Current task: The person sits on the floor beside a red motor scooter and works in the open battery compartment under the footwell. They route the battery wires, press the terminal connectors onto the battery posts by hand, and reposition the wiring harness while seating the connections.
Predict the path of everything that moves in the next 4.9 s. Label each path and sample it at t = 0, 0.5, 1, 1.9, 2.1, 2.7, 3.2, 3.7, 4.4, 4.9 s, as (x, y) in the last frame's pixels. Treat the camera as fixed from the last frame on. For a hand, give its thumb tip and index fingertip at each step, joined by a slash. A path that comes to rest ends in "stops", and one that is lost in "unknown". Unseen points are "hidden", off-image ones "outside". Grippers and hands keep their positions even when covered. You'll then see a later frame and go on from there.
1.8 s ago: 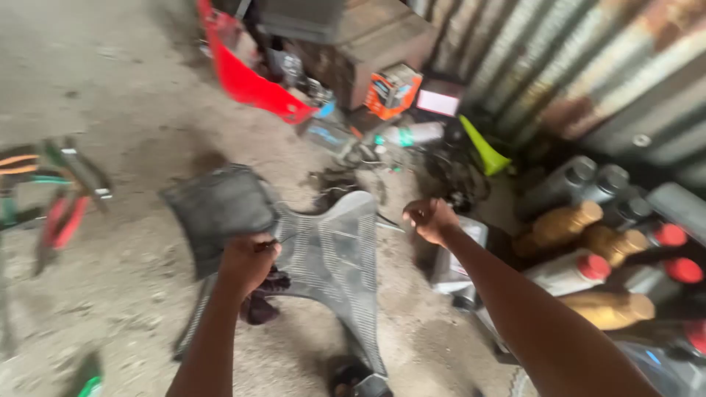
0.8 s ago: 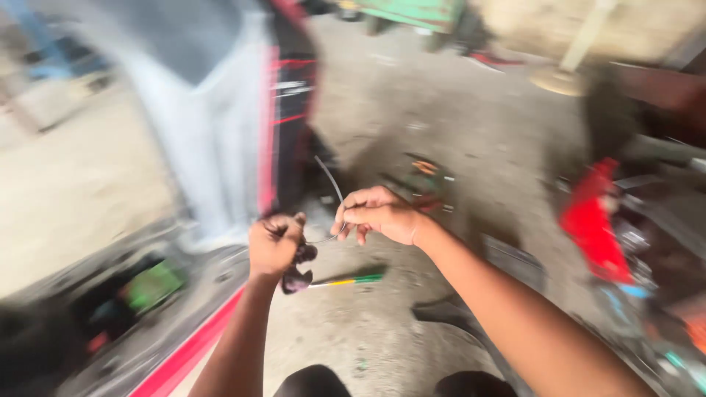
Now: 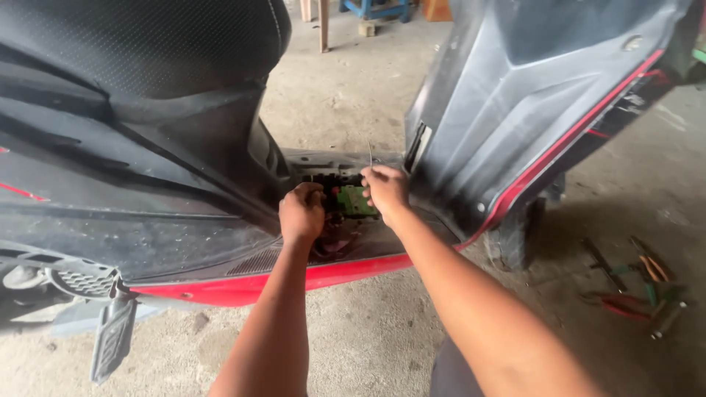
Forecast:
purple checked rag: (334, 239) (335, 237) (332, 236) hidden hidden (549, 307) (562, 297) hidden hidden (551, 279)
thin black wire: (368, 176) (355, 188) hidden hidden hidden (571, 306) hidden hidden hidden hidden
green-handled wire stripper: (640, 278) (640, 278) (640, 278) (640, 278) (640, 278) (640, 278) (640, 278) (640, 278) (615, 265) (634, 266)
left hand: (316, 192)/(319, 185) (324, 194)/(315, 170) (340, 190)/(340, 187) (404, 201)/(409, 179) (487, 231)/(501, 218) (611, 293)/(599, 286) (605, 266)/(586, 266) (577, 287)/(577, 281) (589, 286)/(588, 285) (585, 263)/(570, 261)
right hand: (363, 173)/(361, 174) (357, 192)/(354, 187) (348, 201)/(346, 195) (422, 210)/(420, 185) (497, 229)/(491, 222) (674, 315)/(681, 299) (667, 318)/(672, 309) (643, 283)/(650, 275) (626, 277)/(630, 278) (647, 263)/(635, 262)

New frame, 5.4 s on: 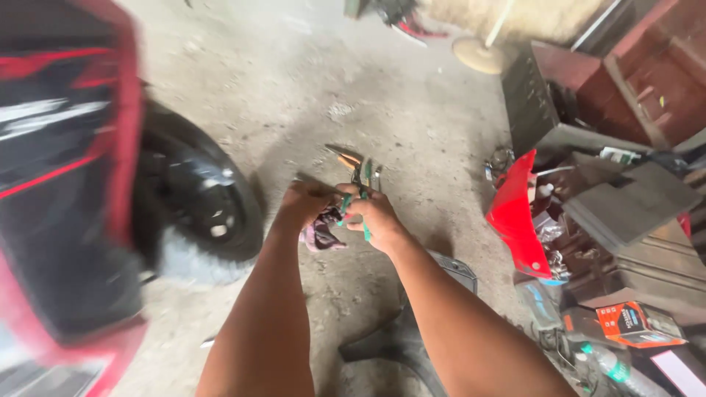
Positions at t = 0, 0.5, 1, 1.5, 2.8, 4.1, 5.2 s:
purple checked rag: (322, 230) (234, 297) (116, 369) (74, 371) (103, 356) (109, 353) (98, 355)
thin black wire: hidden (262, 298) (168, 349) (115, 330) (85, 302) (83, 301) (74, 298)
green-handled wire stripper: (355, 198) (286, 256) (151, 301) (91, 273) (87, 322) (184, 258) (164, 320)
left hand: (336, 200)/(335, 196) (275, 263)/(279, 261) (146, 318)/(156, 301) (85, 303)/(93, 289) (67, 298)/(76, 293) (89, 292)/(100, 300) (72, 301)/(82, 294)
right hand: (348, 208)/(337, 190) (271, 254)/(262, 244) (139, 302)/(138, 294) (102, 280)/(110, 280) (126, 314)/(119, 297) (182, 227)/(183, 224) (153, 306)/(179, 258)

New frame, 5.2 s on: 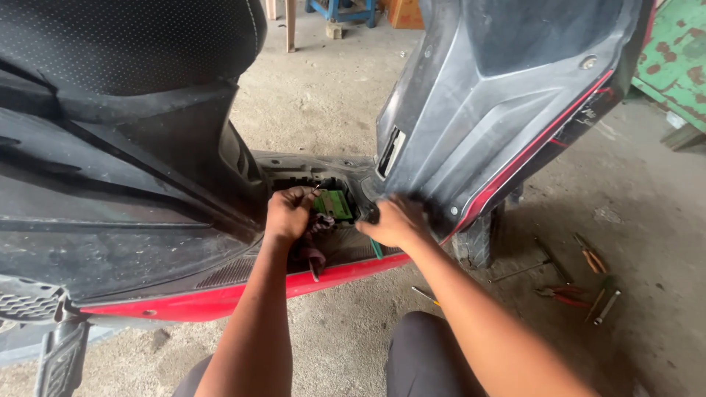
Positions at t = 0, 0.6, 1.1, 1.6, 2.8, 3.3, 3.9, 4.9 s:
purple checked rag: (314, 238) (313, 244) (311, 235) (309, 237) (227, 260) stops
thin black wire: (312, 194) (317, 201) (320, 201) (323, 197) (327, 211) (326, 216) (302, 197) (348, 98)
green-handled wire stripper: (374, 237) (395, 218) stops
left hand: (311, 195)/(316, 195) (318, 205)/(313, 187) (306, 197)/(309, 191) (316, 198)/(315, 195) (331, 222)/(329, 215) (321, 225)/(318, 220) (300, 200)/(305, 207) (356, 92)/(353, 107)
right hand: (355, 227)/(380, 206) (325, 200)/(323, 198) (339, 192)/(340, 196) (332, 194)/(333, 196) (332, 202)/(331, 205) (346, 200)/(345, 201) (309, 223)/(304, 212) (373, 114)/(372, 111)

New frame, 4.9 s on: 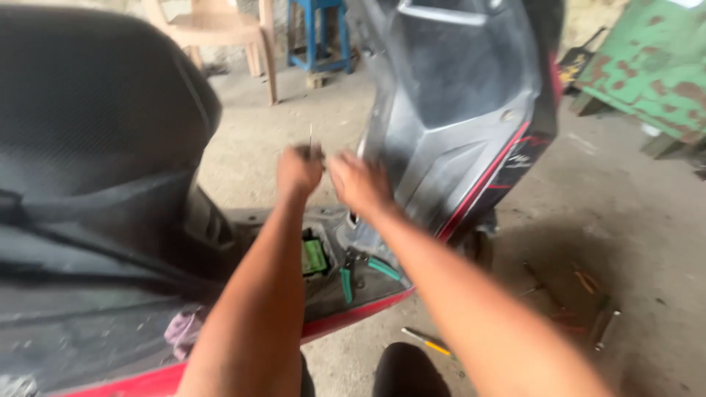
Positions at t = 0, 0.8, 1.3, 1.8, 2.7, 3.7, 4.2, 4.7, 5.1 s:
thin black wire: (312, 149) (387, 32) (382, 17) (378, 39) (312, 253) (303, 233) (310, 229) stops
left hand: (319, 143)/(319, 157) outside outside outside/(362, 9) (294, 245)/(289, 240) (300, 256)/(301, 255) (302, 261)/(300, 260) (302, 260)/(301, 263) (299, 255)/(302, 256)
right hand: (333, 168)/(333, 164) (390, 6)/(394, 7) (398, 10)/(393, 3) (383, 43)/(385, 23) (338, 245)/(329, 245) (305, 230)/(299, 225) stops

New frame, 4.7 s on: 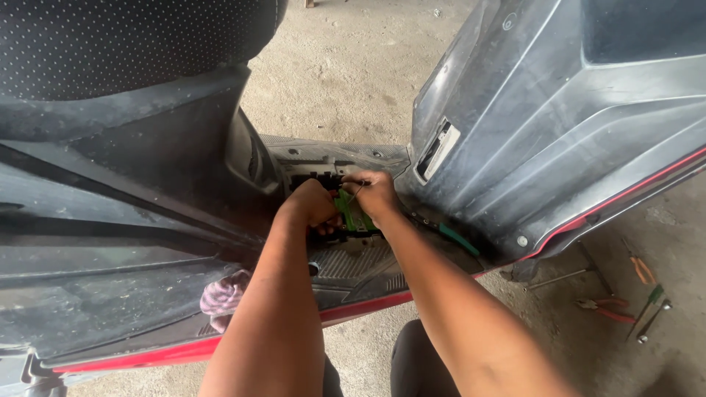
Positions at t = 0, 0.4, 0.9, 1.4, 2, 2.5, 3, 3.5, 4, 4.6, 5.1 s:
thin black wire: (353, 185) (350, 187) (343, 187) (340, 181) stops
left hand: (337, 217)/(335, 220) (334, 211)/(337, 213) (329, 206)/(337, 207) (331, 200)/(339, 197) (328, 200)/(334, 193) (326, 206)/(332, 196) (315, 189)/(323, 186) (319, 194)/(322, 191) (325, 202)/(324, 194) stops

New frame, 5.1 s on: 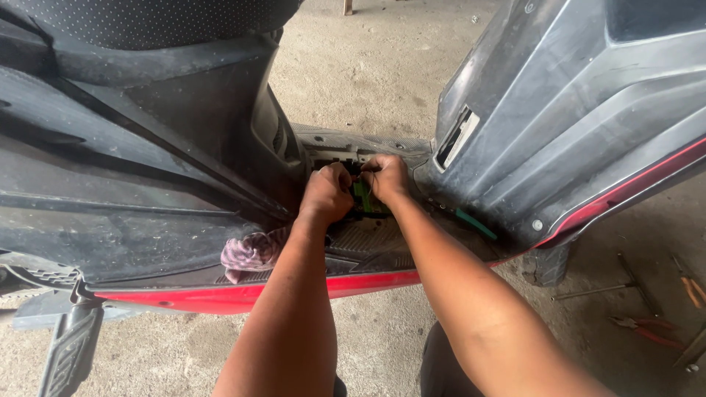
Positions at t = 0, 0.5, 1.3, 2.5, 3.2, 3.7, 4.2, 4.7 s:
thin black wire: (362, 173) (363, 174) (365, 164) hidden (361, 339) stops
left hand: (345, 191)/(345, 184) (349, 192)/(350, 186) (340, 177)/(344, 176) (361, 187)/(357, 182) (360, 156)/(362, 152) (346, 168)/(351, 154) (345, 170)/(349, 163) (351, 169)/(353, 167)
right hand: (363, 174)/(365, 168) (364, 174)/(364, 168) (371, 165)/(369, 160) (405, 273)/(401, 274) (419, 206)/(419, 207) (365, 180)/(370, 189) (347, 178)/(364, 179) (422, 220)/(422, 200)

